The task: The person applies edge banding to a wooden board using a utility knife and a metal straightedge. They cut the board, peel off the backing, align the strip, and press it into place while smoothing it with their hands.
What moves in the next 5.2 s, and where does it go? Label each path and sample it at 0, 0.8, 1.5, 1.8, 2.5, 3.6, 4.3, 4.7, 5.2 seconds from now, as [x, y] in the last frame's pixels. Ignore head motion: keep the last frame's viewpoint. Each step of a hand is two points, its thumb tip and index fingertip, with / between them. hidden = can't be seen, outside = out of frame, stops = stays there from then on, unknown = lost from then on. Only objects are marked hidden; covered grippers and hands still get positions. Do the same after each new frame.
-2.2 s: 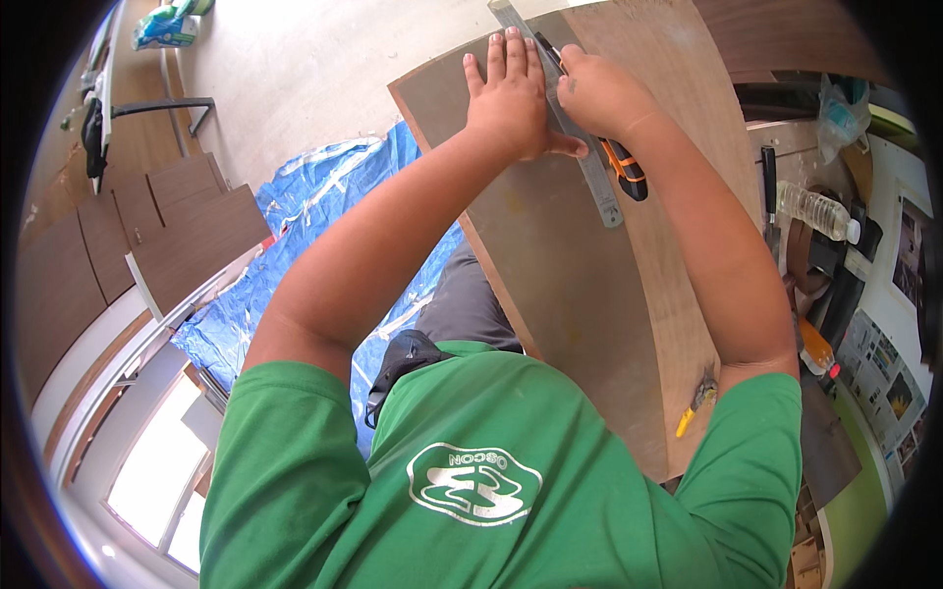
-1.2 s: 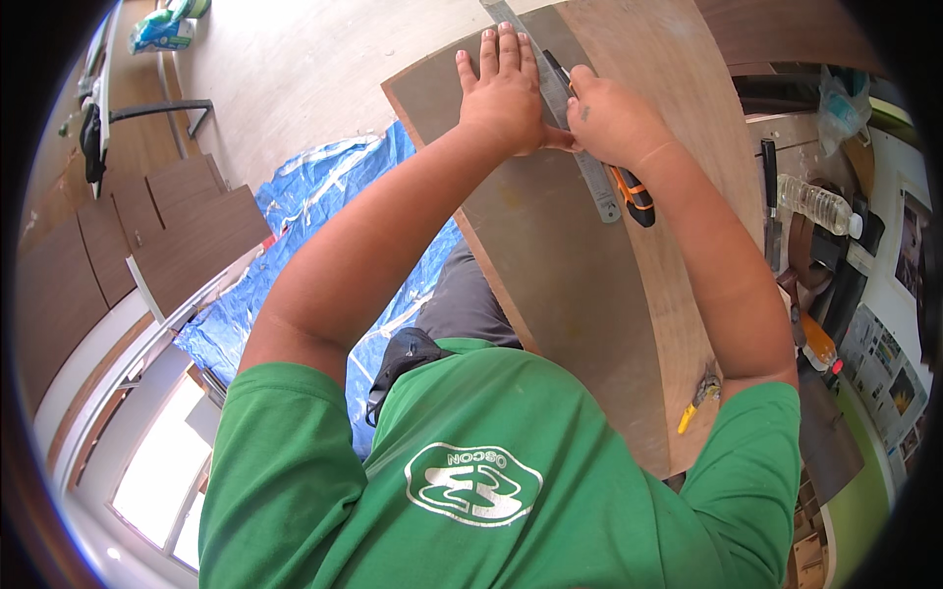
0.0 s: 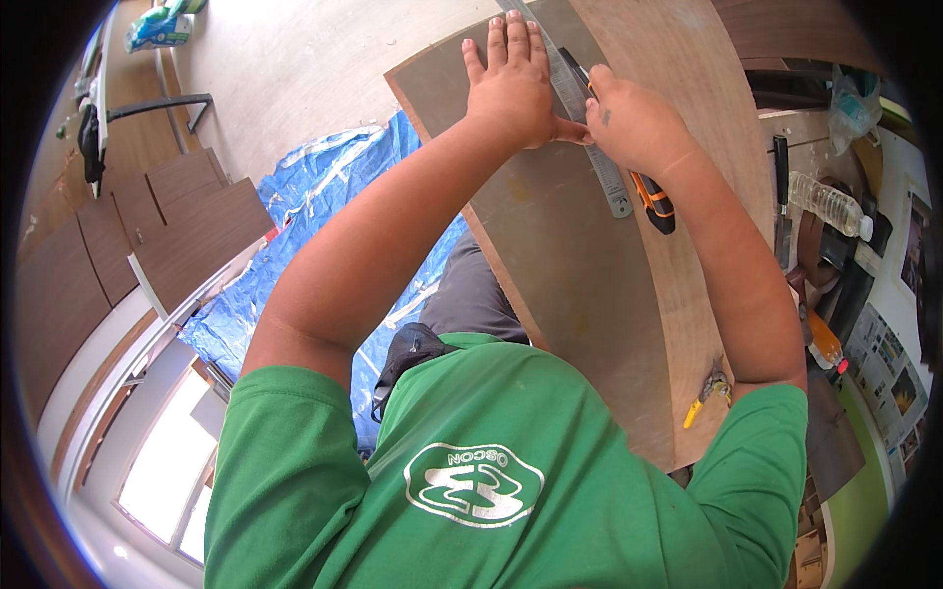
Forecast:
orange and black utility knife: [634, 168] [644, 190] [651, 222] [654, 234] [658, 256] [659, 267] [748, 271] [751, 281] [747, 294]
metal ruler: hidden hidden hidden hidden hidden [584, 105] [561, 134] [559, 143] [574, 158]
right hand: [599, 104]/[603, 98] [607, 129]/[617, 124] [622, 158]/[630, 153] [627, 171]/[635, 165] [638, 204]/[644, 196] [645, 229]/[653, 221] [747, 264]/[757, 258] [754, 271]/[768, 267] [571, 207]/[587, 179]

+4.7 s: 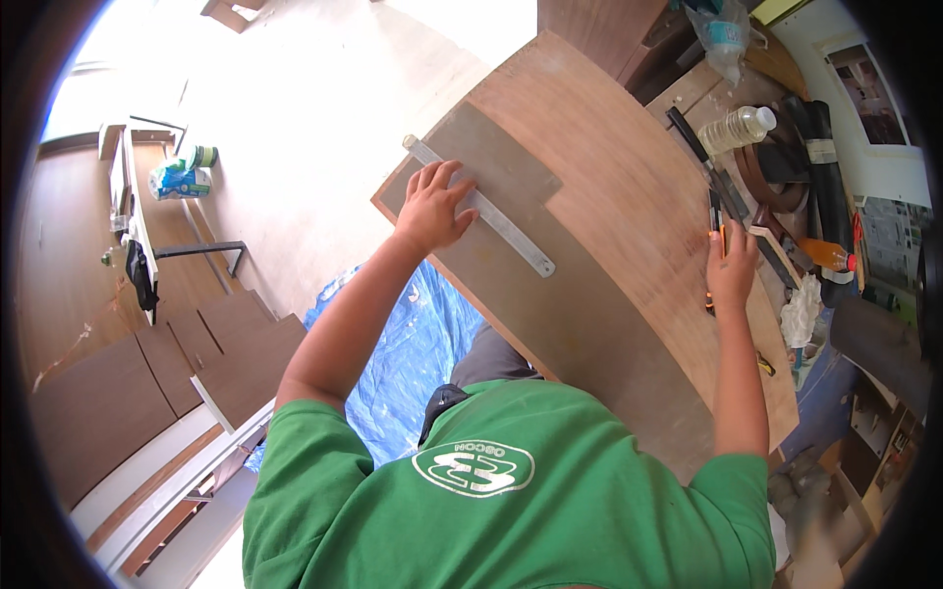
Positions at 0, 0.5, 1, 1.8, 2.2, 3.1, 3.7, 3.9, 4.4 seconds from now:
metal ruler: [483, 206] [486, 212] [489, 224] [702, 344] [743, 317] [747, 252] [756, 274] stops
long grey-brown laminate sheet: [575, 309] [575, 309] [575, 309] [575, 309] [575, 309] [575, 309] [582, 292] [572, 298] [570, 288]
left hand: [475, 215]/[472, 181] [471, 215]/[467, 192] [470, 223]/[464, 208] [504, 344]/[512, 342] [535, 256]/[535, 256] [430, 352]/[439, 361] [405, 113]/[413, 128] [473, 125]/[462, 109] [449, 94]/[439, 106]
right hand: [714, 233]/[728, 223] [527, 253]/[529, 226] [544, 267]/[548, 246] [641, 391]/[641, 399] [707, 372]/[718, 375] [743, 305]/[749, 290] [536, 319]/[541, 279] [514, 319]/[526, 274] [501, 253]/[521, 220]

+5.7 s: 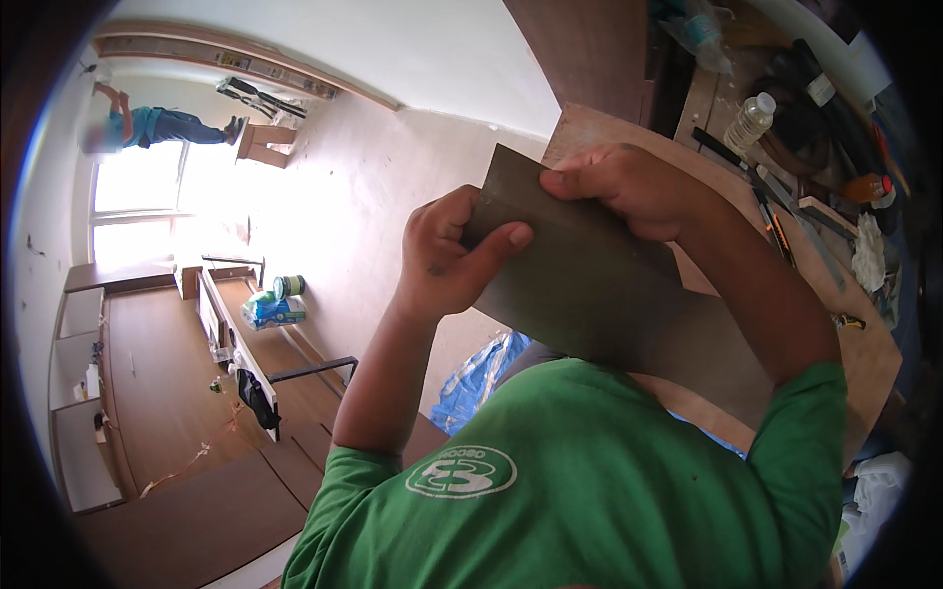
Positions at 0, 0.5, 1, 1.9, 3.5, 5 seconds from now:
orange and black utility knife: [775, 228] [775, 228] [775, 228] [775, 228] [771, 235] [663, 288]
long grey-brown laminate sheet: [656, 321] [671, 342] [721, 337] [761, 381] [701, 363] [691, 345]
left hand: [522, 230]/[498, 227] [529, 215]/[487, 173] [487, 204]/[471, 200] [481, 196]/[469, 196] [477, 223]/[478, 216] [497, 197]/[489, 212]
right hand: [543, 175]/[534, 203] [532, 206]/[524, 250] [649, 276]/[639, 254] [700, 317]/[693, 286] [767, 260]/[783, 248] [661, 292]/[656, 301]

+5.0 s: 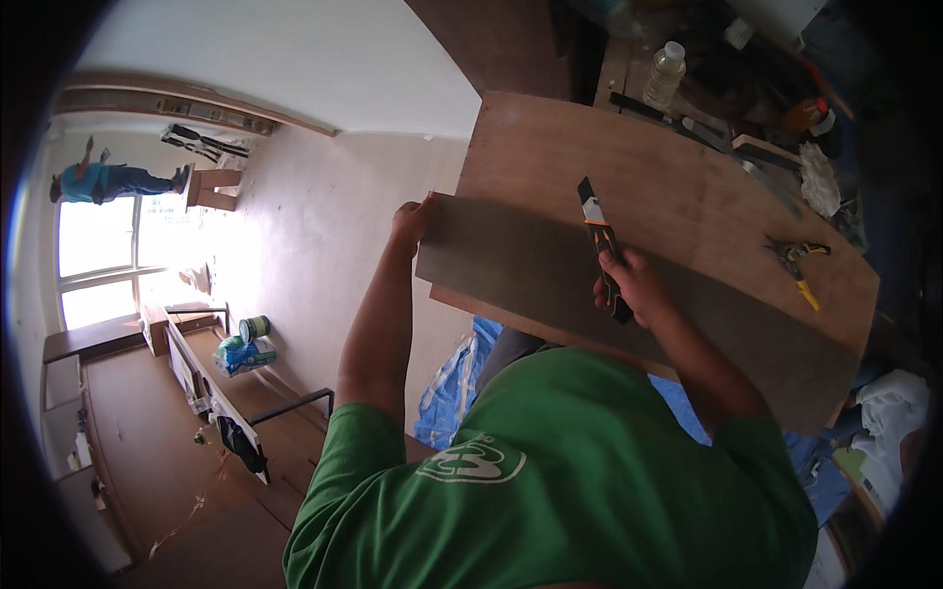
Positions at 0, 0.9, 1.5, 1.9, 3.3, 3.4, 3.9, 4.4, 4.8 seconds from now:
orange and black utility knife: [604, 247] [628, 217] [615, 228] [612, 228] [591, 221] [590, 222] [579, 217] stops
long grey-brown laminate sheet: [648, 302] [621, 292] [620, 291] [623, 292] [627, 299] [628, 300] [631, 295] [621, 292] [614, 287]
left hand: [431, 196]/[427, 212] [397, 227]/[382, 189] [392, 228]/[378, 189] [404, 234]/[386, 194] [435, 209]/[424, 205] [436, 212]/[422, 206] [448, 214]/[425, 205] [504, 239]/[484, 207] [533, 262]/[527, 228]
right hand: [604, 252]/[602, 264] [650, 230]/[643, 206] [637, 242]/[634, 222] [633, 240]/[634, 226] [603, 229]/[617, 225] [603, 231]/[616, 227] [590, 225]/[599, 221] [587, 223]/[595, 215] [590, 229]/[592, 208]

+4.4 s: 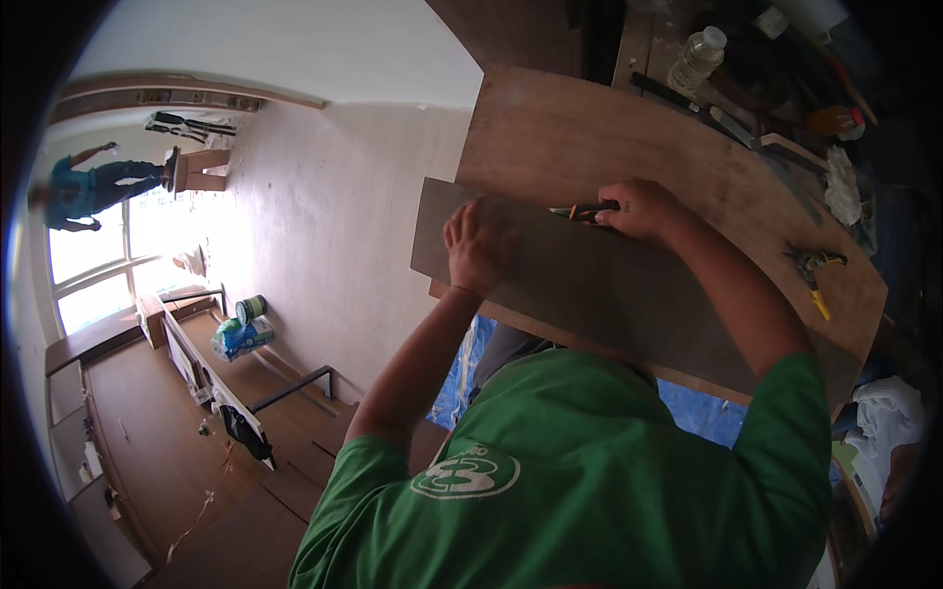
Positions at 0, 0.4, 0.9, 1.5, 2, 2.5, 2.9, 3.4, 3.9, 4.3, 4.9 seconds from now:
orange and black utility knife: [594, 214] [595, 213] [594, 213] [586, 210] [569, 205] [563, 194] [553, 194] [527, 184] [506, 177] [494, 174] [471, 163]
long grey-brown laminate sheet: [634, 294] [627, 289] [620, 291] hidden hidden [605, 282] [601, 279] [597, 275] stops
left hand: [508, 233]/[486, 198] [540, 259]/[534, 223] [543, 265]/[539, 229] unknown
right hand: [601, 222]/[609, 210] [603, 228]/[606, 204] [601, 221]/[604, 199] [597, 217]/[602, 200] [578, 212]/[581, 193] [579, 200]/[578, 180] [566, 199]/[567, 181] [539, 187]/[537, 170] [515, 179]/[517, 163] [504, 177]/[503, 159] [481, 166]/[486, 152]

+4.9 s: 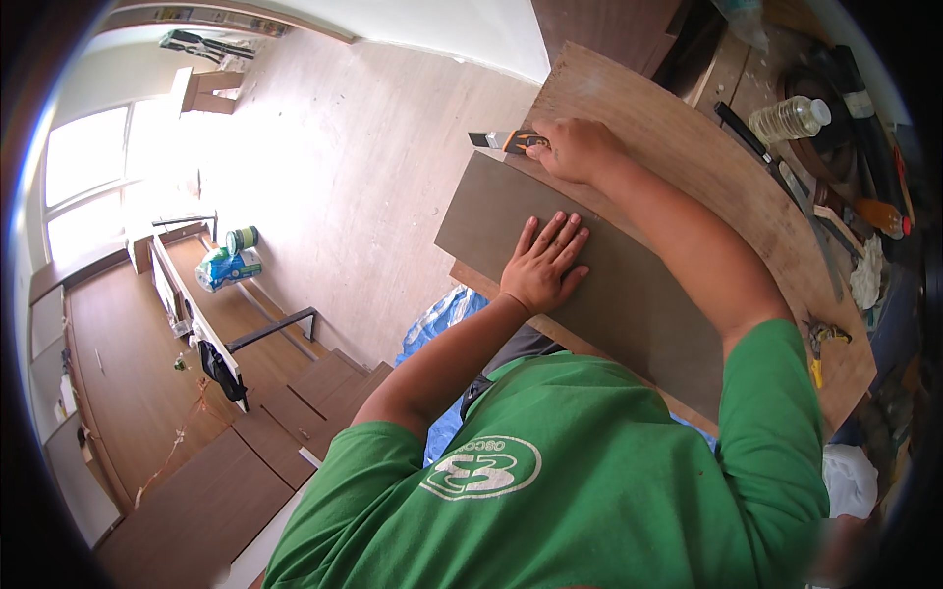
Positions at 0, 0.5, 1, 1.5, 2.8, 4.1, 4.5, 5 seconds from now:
orange and black utility knife: [525, 143] [659, 139] [725, 182] [740, 227] stops
long grey-brown laminate sheet: [626, 294] [626, 293] [615, 289] [608, 292] [698, 325] [685, 300] stops
short laminate offcut strip: hidden hidden hidden hidden hidden [415, 57] [602, 106] [540, 115]
left hand: [583, 269]/[585, 230] [588, 270]/[588, 230] [590, 265]/[591, 223] [598, 280]/[580, 294] [466, 144]/[480, 150] [347, 67]/[362, 61] [430, 66]/[449, 76] [391, 91]/[403, 100]
right hand: [535, 150]/[542, 135] [668, 164]/[686, 140] [727, 192]/[748, 170] [703, 262]/[706, 274] [580, 413]/[574, 425] [559, 388]/[543, 389] [603, 410]/[583, 414] [619, 377]/[618, 376]

